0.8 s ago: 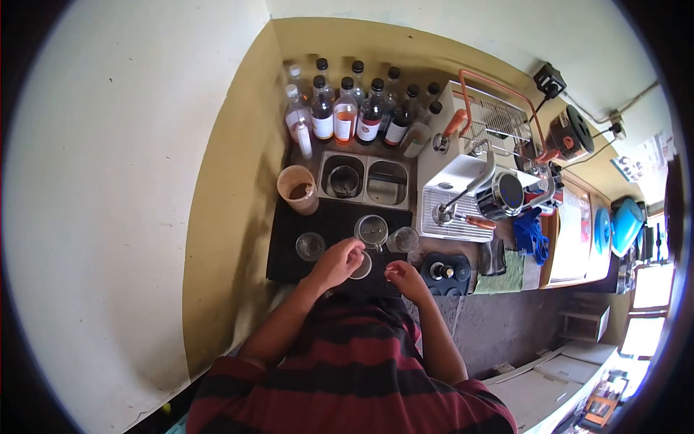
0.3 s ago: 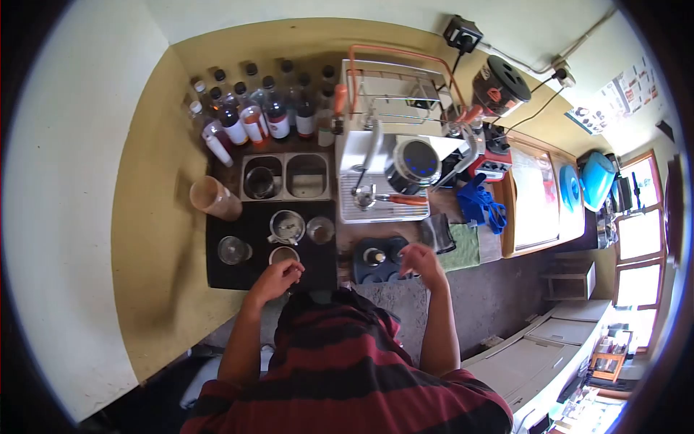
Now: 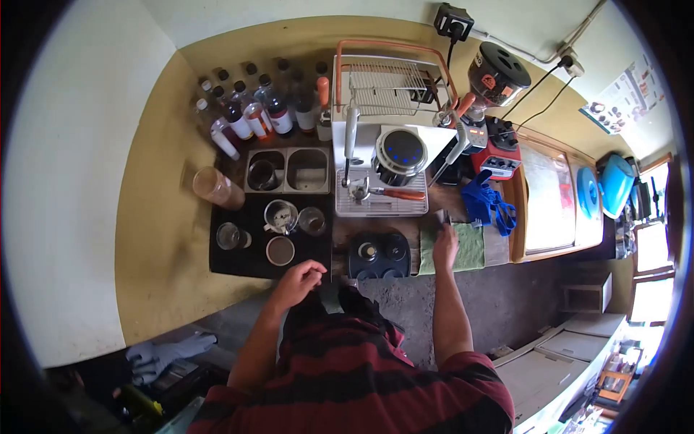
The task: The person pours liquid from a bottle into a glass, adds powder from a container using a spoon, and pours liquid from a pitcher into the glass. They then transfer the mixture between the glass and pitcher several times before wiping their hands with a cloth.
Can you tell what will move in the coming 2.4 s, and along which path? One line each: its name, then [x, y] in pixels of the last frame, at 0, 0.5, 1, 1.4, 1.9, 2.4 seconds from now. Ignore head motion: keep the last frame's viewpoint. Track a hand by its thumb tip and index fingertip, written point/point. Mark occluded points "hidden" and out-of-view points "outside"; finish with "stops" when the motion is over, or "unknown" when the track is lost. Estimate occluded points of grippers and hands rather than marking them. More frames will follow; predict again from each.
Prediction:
dark grey cloth: [437, 221] [373, 310] [452, 384] [521, 391] [562, 373] [586, 377]
left hand: [319, 274]/[323, 272] [369, 321]/[377, 309] [452, 397]/[461, 382] [528, 388]/[527, 386] [561, 379]/[565, 374] [590, 377]/[593, 379]
right hand: [441, 232]/[447, 225] [365, 334]/[373, 321] [442, 392]/[455, 376] [517, 393]/[532, 385] [563, 375]/[562, 369] [585, 373]/[584, 371]

